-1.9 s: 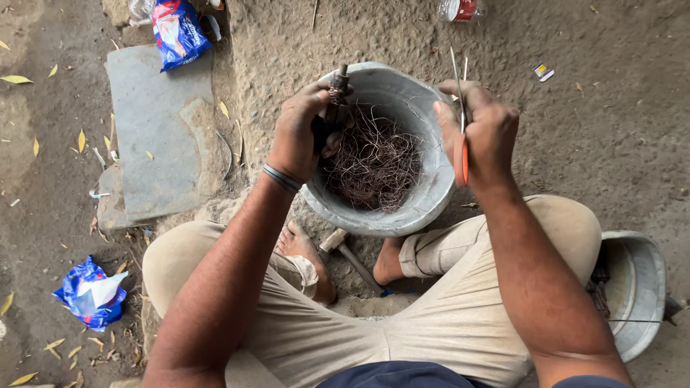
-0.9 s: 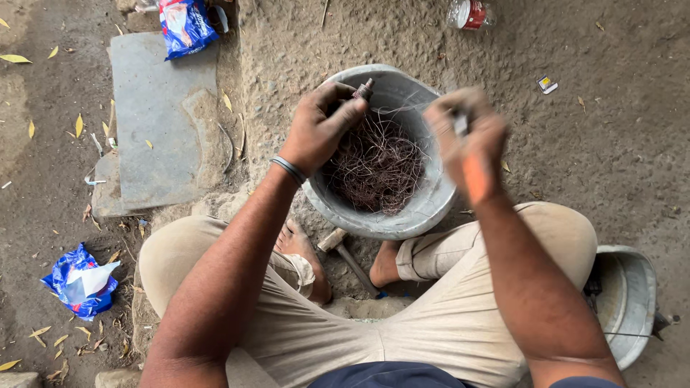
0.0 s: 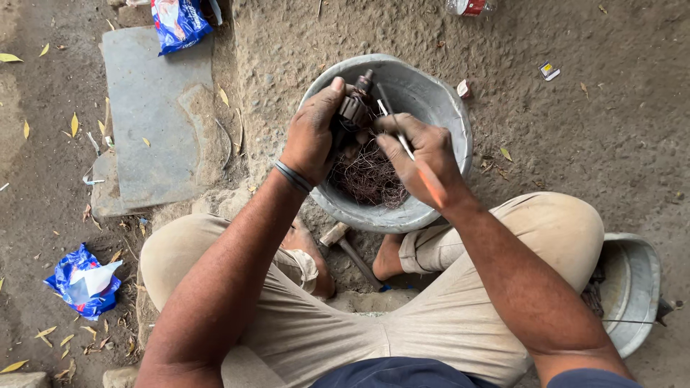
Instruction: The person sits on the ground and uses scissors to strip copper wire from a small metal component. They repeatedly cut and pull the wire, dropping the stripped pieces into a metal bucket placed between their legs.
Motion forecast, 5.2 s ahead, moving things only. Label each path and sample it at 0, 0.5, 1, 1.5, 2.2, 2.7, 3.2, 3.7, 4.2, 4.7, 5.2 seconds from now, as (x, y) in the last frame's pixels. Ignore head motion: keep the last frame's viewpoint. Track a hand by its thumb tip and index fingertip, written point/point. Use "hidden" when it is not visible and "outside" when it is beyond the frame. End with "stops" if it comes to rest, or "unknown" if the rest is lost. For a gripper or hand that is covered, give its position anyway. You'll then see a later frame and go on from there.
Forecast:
small metal motor armature: (353, 109) (307, 97) (296, 89) (283, 86) (351, 126) (353, 133) (351, 129) (354, 125) (353, 127) (347, 116) (319, 106)
orange-handled scissors: (411, 154) (466, 162) (358, 179) (358, 173) (464, 148) (447, 149) (441, 149) (449, 132) (424, 130) (451, 135) (460, 113)
left hand: (334, 81)/(360, 100) (313, 85)/(308, 91) (293, 78)/(296, 84) (305, 83)/(294, 82) (367, 154)/(366, 109) (371, 162)/(369, 118) (372, 154)/(356, 113) (373, 153)/(366, 108) (342, 132)/(362, 108) (361, 131)/(346, 111) (298, 101)/(325, 101)
right hand: (382, 136)/(381, 121) (432, 128)/(435, 136) (355, 178)/(358, 174) (350, 182)/(335, 169) (404, 144)/(415, 140) (393, 139)/(402, 136) (388, 133)/(397, 132) (413, 110)/(415, 106) (375, 135)/(377, 122) (403, 125)/(410, 127) (420, 104)/(429, 101)

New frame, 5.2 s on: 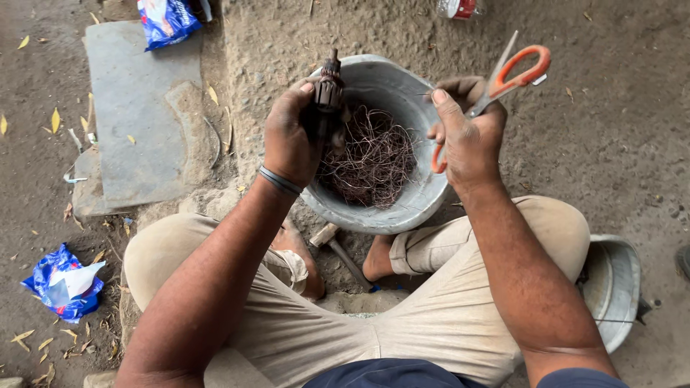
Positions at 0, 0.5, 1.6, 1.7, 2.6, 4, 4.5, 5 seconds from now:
small metal motor armature: (328, 94) (340, 108) (331, 99) (342, 103) (342, 94) (333, 93) (340, 91) (348, 108)
orange-handled scissors: (483, 102) (415, 127) (450, 100) (399, 117) (405, 122) (415, 107) (400, 117) (480, 83)
left hand: (304, 87)/(334, 88) (318, 100)/(343, 99) (312, 88)/(332, 88) (324, 94)/(341, 89) (354, 103)/(335, 82) (330, 91)/(335, 90) (351, 103)/(333, 83) (329, 95)/(347, 92)
right hand: (439, 93)/(448, 91) (386, 118)/(388, 117) (419, 107)/(427, 86) (386, 132)/(386, 114) (379, 136)/(370, 135) (386, 120)/(384, 122) (377, 148)/(379, 143) (451, 95)/(455, 95)

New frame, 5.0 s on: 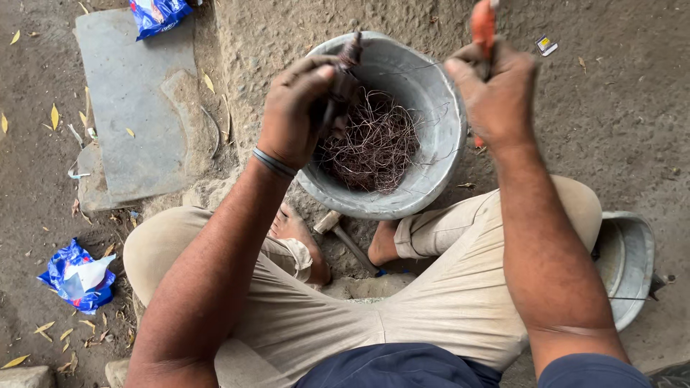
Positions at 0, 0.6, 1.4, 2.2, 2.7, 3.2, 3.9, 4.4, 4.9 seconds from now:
small metal motor armature: (342, 83) (337, 90) (348, 96) (342, 63) (345, 79) (296, 69) (297, 53) (307, 64) (339, 72)
orange-handled scissors: (484, 48) (376, 94) (394, 96) (443, 101) (508, 81) (455, 60) (443, 92) (448, 79) (515, 92)
left hand: (321, 70)/(341, 65) (319, 80)/(336, 74) (323, 82)/(350, 80) (352, 79)/(338, 49) (352, 93)/(349, 71) (269, 56)/(311, 55) (312, 54)/(292, 33) (304, 69)/(301, 46) (351, 100)/(349, 51)
right hand: (453, 64)/(457, 64) (370, 111)/(372, 88) (371, 100)/(386, 110) (398, 94)/(424, 121) (456, 68)/(461, 78) (435, 70)/(440, 68) (412, 92)/(416, 95) (418, 94)/(429, 83) (469, 69)/(456, 66)

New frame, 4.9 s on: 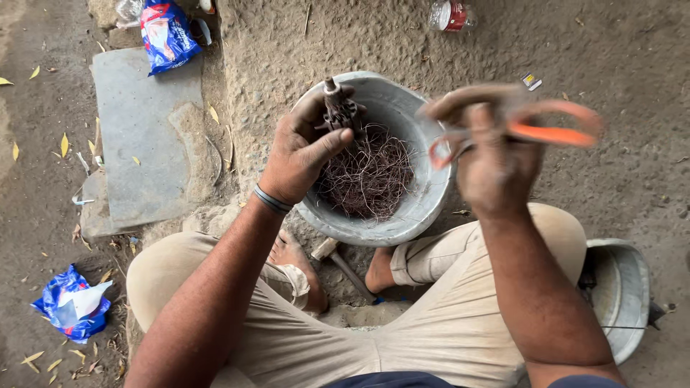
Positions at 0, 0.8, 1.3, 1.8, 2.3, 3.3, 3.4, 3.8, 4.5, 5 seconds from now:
small metal motor armature: (339, 111) (353, 120) (356, 130) (357, 128) (348, 130) (350, 130) (343, 120) (339, 111) (321, 119) (325, 126)
orange-handled scissors: (496, 131) (453, 157) (454, 161) (433, 174) (427, 175) (395, 141) (388, 149) (389, 166) (430, 151) (411, 140)
thin copper wire strand: hidden hidden hidden hidden hidden (366, 132) (362, 135) (348, 141) (365, 127) (359, 139)
left hand: (349, 136)/(347, 92) (362, 147)/(352, 100) (370, 156)/(354, 115) (376, 149)/(338, 109) (368, 147)/(342, 115) (340, 129)/(351, 118) (337, 123)/(340, 112) (334, 119)/(327, 106) (324, 109)/(324, 111) (314, 106)/(333, 107)
right hand: (455, 111)/(443, 108) (397, 135)/(395, 125) (399, 143)/(393, 136) (389, 143)/(391, 139) (379, 150)/(378, 143) (369, 141)/(375, 136) (364, 151)/(373, 145) (357, 158)/(372, 162) (394, 139)/(414, 148) (386, 133)/(390, 111)

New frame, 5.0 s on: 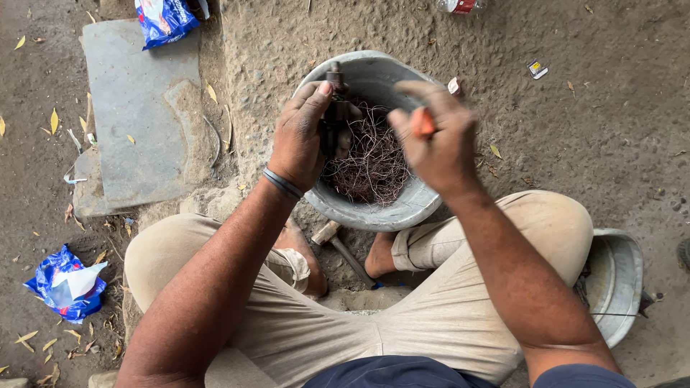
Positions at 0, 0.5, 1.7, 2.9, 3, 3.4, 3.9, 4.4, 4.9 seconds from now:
small metal motor armature: (333, 106) (335, 87) (343, 88) (333, 98) (333, 89) (334, 91) (349, 113) (334, 95) (326, 97)
orange-handled scissors: (423, 123) (380, 168) (458, 125) (385, 155) (389, 149) (467, 117) (397, 139) (396, 137) (460, 100)
thin copper wire strand: (369, 121) (358, 130) (389, 98) (356, 127) (357, 126) (395, 95) (375, 117) (368, 118) (387, 94)
left hand: (324, 84)/(342, 86) (334, 91)/(332, 67) (334, 96)/(337, 76) (316, 92)/(332, 73) (321, 89)/(329, 67) (321, 94)/(333, 72) (338, 109)/(353, 99) (323, 95)/(332, 75) (313, 88)/(325, 80)
right hand: (397, 115)/(402, 92) (358, 152)/(364, 141) (425, 109)/(425, 116) (364, 143)/(375, 133) (363, 141)/(372, 134) (433, 95)/(440, 99) (383, 124)/(383, 102) (372, 131)/(381, 123) (432, 89)/(439, 98)

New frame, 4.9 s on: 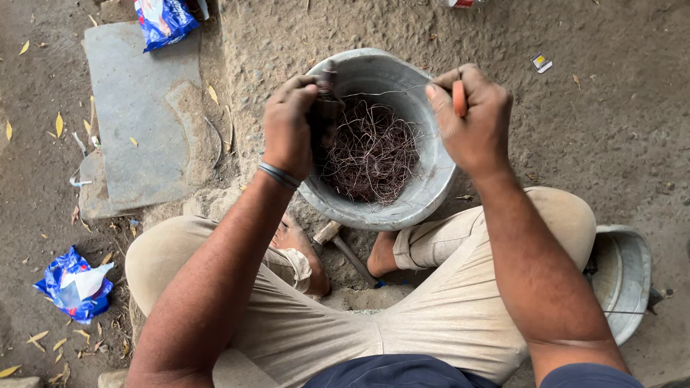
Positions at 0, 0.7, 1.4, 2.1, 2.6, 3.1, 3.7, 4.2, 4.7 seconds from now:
small metal motor armature: (325, 97) (330, 97) (326, 92) (323, 85) (311, 74) (274, 74) (312, 81) (343, 99) (356, 108)
orange-handled scissors: (459, 98) (402, 131) (466, 96) (384, 148) (399, 157) (400, 131) (514, 104) (452, 139) (438, 148)
thin copper wire strand: (386, 93) (363, 117) (393, 87) (353, 119) (358, 118) (358, 99) hidden hidden hidden
left hand: (311, 88)/(323, 80) (324, 90)/(334, 85) (309, 85)/(323, 72) (305, 82)/(320, 69) (321, 82)/(308, 67) (249, 68)/(262, 48) (315, 106)/(310, 62) (350, 125)/(346, 71) (366, 134)/(361, 89)
right hand: (431, 87)/(438, 96) (378, 122)/(381, 118) (436, 82)/(443, 87) (365, 137)/(366, 128) (376, 140)/(376, 144) (384, 126)/(387, 124) (463, 88)/(463, 78) (391, 125)/(387, 118) (385, 128)/(383, 119)

